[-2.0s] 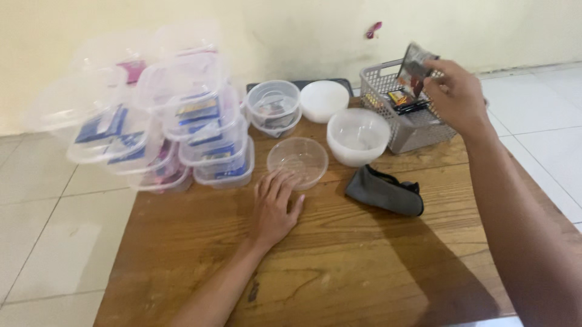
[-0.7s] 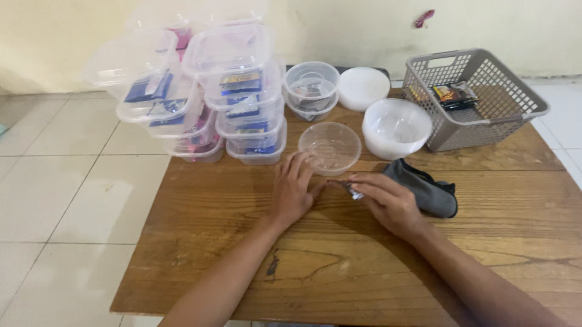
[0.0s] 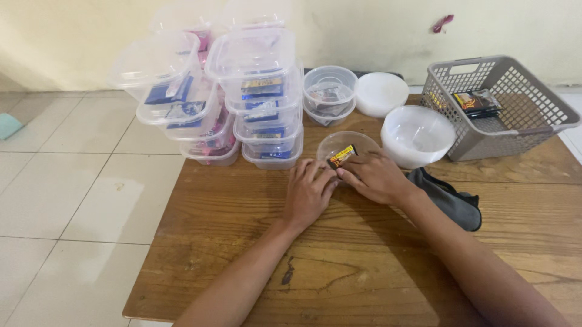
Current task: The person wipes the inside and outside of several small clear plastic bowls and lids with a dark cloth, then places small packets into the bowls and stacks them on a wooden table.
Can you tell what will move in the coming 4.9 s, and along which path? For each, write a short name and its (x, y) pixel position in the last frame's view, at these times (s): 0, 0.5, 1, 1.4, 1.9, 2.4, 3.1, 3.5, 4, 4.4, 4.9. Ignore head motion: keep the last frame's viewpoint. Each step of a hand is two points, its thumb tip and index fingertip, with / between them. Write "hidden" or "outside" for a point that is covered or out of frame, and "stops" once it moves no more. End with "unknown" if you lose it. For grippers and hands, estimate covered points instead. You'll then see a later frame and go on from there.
clear round plastic lid: (382, 91) (382, 91) (382, 91) (382, 91) (383, 98) (389, 97) (457, 182) (396, 213) (388, 202) (383, 208) (388, 207)
dark grey cloth: (448, 201) (417, 190) (430, 191) (441, 191) (440, 191) (441, 190) (449, 183) (436, 181) (412, 188) (390, 185) (395, 187)
left hand: (336, 183)/(335, 174) (336, 181)/(334, 171) (376, 157)/(373, 148) (381, 109)/(391, 105) (380, 115)/(383, 117) (378, 108)/(379, 109) (421, 200)/(429, 190) (394, 253)/(389, 242) (385, 237)/(381, 216) (380, 239)/(375, 225) (379, 235)/(369, 202)
right hand: (341, 174)/(343, 171) (407, 195)/(404, 181) (432, 211)/(419, 188) (446, 209)/(428, 187) (445, 210)/(428, 188) (446, 210)/(429, 187) (439, 193)/(432, 170) (442, 196)/(431, 174) (418, 207)/(405, 188) (389, 202)/(385, 182) (392, 207)/(387, 182)

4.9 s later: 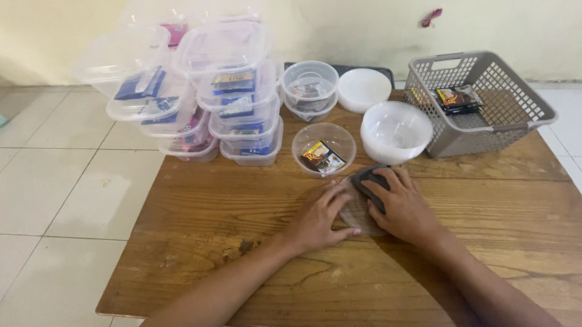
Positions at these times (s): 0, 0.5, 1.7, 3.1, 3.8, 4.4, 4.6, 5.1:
dark grey cloth: (371, 185) (367, 187) (364, 213) (389, 227) (388, 219) (401, 196) (398, 221) (360, 188)
left hand: (357, 233)/(348, 201) (358, 234)/(344, 209) (357, 236)/(351, 187) (354, 229)/(351, 204) (354, 230)/(350, 207) (357, 243)/(347, 207) (357, 242)/(346, 207) (357, 243)/(344, 224)
right hand: (370, 205)/(365, 181) (372, 209)/(360, 183) (385, 224)/(356, 220) (411, 221)/(393, 226) (411, 215)/(389, 215) (420, 202)/(397, 193) (413, 219)/(394, 217) (382, 219)/(355, 198)

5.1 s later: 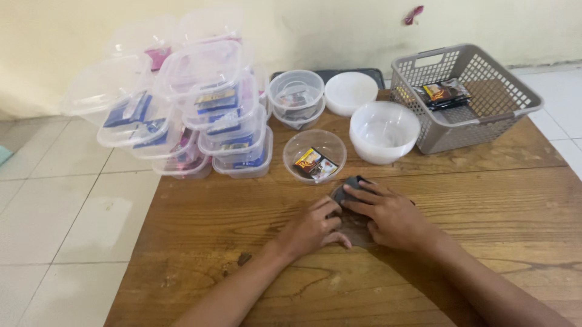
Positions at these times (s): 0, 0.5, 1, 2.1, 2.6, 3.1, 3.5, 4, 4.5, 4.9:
clear round plastic lid: (356, 216) (358, 211) (359, 200) (363, 231) (354, 228) (348, 242) (348, 237) (344, 217) (353, 213) (356, 215)
dark grey cloth: (348, 192) (382, 236) (410, 195) (365, 199) (325, 199) (331, 210) (320, 207) (325, 226) (326, 215) (326, 212)
left hand: (349, 247)/(335, 228) (346, 246)/(336, 231) (347, 228)/(343, 218) (346, 218)/(333, 192) (326, 218)/(311, 197) (341, 230)/(346, 197) (316, 232)/(334, 202) (328, 244)/(335, 216) (333, 232)/(338, 209) (333, 229)/(339, 206)
right hand: (373, 222)/(344, 202) (404, 228)/(387, 238) (428, 196)/(406, 194) (377, 195)/(373, 180) (365, 249)/(349, 211) (366, 275)/(343, 229) (364, 270)/(342, 223) (355, 256)/(344, 190) (356, 247)/(363, 198) (365, 258)/(352, 202)

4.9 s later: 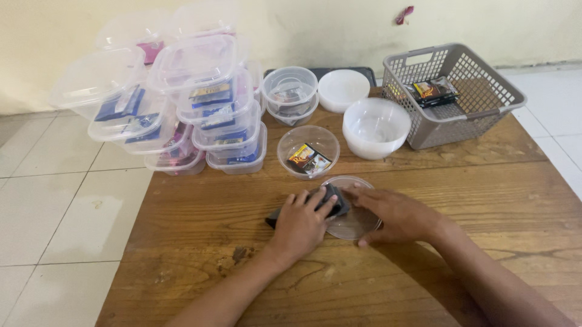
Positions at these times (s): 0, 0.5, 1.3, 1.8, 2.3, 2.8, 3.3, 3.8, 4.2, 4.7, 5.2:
black and yellow packet: (308, 161) (308, 161) (308, 161) (308, 161) (308, 161) (315, 163) (336, 179) (334, 180) (334, 190) stops
clear round plastic bowl: (308, 152) (308, 152) (308, 152) (308, 152) (308, 152) (313, 155) (340, 177) (336, 173) (336, 184) (339, 184) (334, 183)
clear round plastic lid: (350, 207) (352, 198) (353, 195) (374, 194) (380, 182) (373, 161) (342, 173) (336, 170) (336, 181) (339, 182) (334, 180)
dark grey cloth: (320, 205) (338, 218) (340, 218) (310, 200) (326, 248) stops
left hand: (327, 221)/(333, 199) (345, 234)/(348, 214) (349, 232)/(348, 214) (319, 211)/(311, 198) (344, 219)/(338, 204) (317, 186)/(310, 174) (328, 203)/(314, 166) (324, 201)/(318, 177) (324, 207)/(317, 187) (331, 219)/(328, 182) (324, 207)/(340, 181)
right hand: (359, 249)/(346, 194) (368, 233)/(353, 185) (381, 226)/(362, 193) (381, 229)/(374, 203) (391, 208)/(388, 194) (409, 153)/(407, 141) (373, 172)/(367, 162) (360, 183)/(362, 162) (349, 199)/(344, 177) (341, 219)/(336, 179) (340, 214)/(339, 178)

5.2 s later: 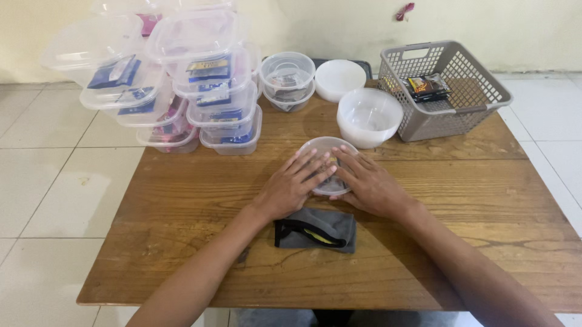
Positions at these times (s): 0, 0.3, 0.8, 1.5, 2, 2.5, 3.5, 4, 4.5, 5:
black and yellow packet: (331, 177) (331, 175) (325, 164) (322, 163) (321, 174) (321, 174) (304, 71) (296, 69) stops
clear round plastic bowl: (328, 168) (330, 168) (325, 158) (319, 159) (319, 166) (320, 166) (304, 65) (295, 64) stops
clear round plastic lid: (328, 165) (330, 165) (325, 156) (319, 155) (319, 163) (320, 163) (304, 60) (295, 59) stops
dark grey cloth: (315, 230) (315, 230) (315, 230) (315, 230) (315, 230) (315, 230) (315, 230) (315, 230) (315, 230) (327, 196)
left hand: (318, 191)/(334, 166) (323, 199)/(325, 163) (321, 198)/(317, 166) (303, 178)/(325, 162) (317, 203)/(318, 166) (302, 186)/(320, 165) (315, 184)/(307, 160) (316, 183)/(308, 161) (313, 183)/(306, 160) (317, 213)/(315, 176)
right hand: (332, 198)/(334, 163) (333, 201)/(328, 165) (345, 188)/(337, 165) (337, 181)/(327, 170) (338, 187)/(328, 171) (339, 184)/(325, 172) (321, 84)/(311, 69) (310, 82)/(302, 66) (321, 218)/(311, 192) (346, 194)/(345, 178)

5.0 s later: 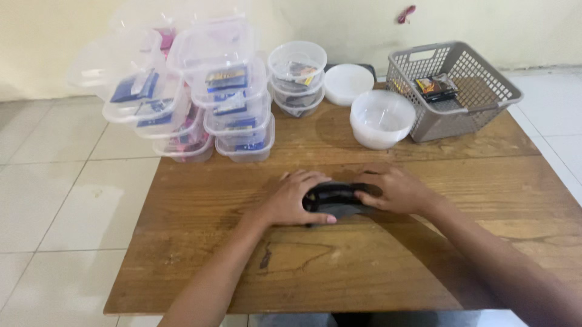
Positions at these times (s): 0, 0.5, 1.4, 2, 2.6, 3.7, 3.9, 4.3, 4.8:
dark grey cloth: (339, 200) (337, 191) (340, 190) (344, 188) (342, 187) (444, 138) (418, 159) (409, 173) (406, 171)
left hand: (329, 218)/(325, 180) (324, 185)/(317, 176) (307, 189)/(325, 174) (312, 187)/(324, 187) (315, 204)/(322, 188) (378, 139)/(379, 126) (362, 140)/(375, 134) (375, 132)/(371, 130) (336, 145)/(356, 145)
right hand: (358, 197)/(356, 181) (359, 194)/(358, 166) (371, 184)/(361, 174) (374, 183)/(365, 184) (378, 186)/(365, 184) (421, 150)/(432, 131) (411, 173)/(410, 149) (394, 190)/(402, 168) (404, 189)/(396, 173)

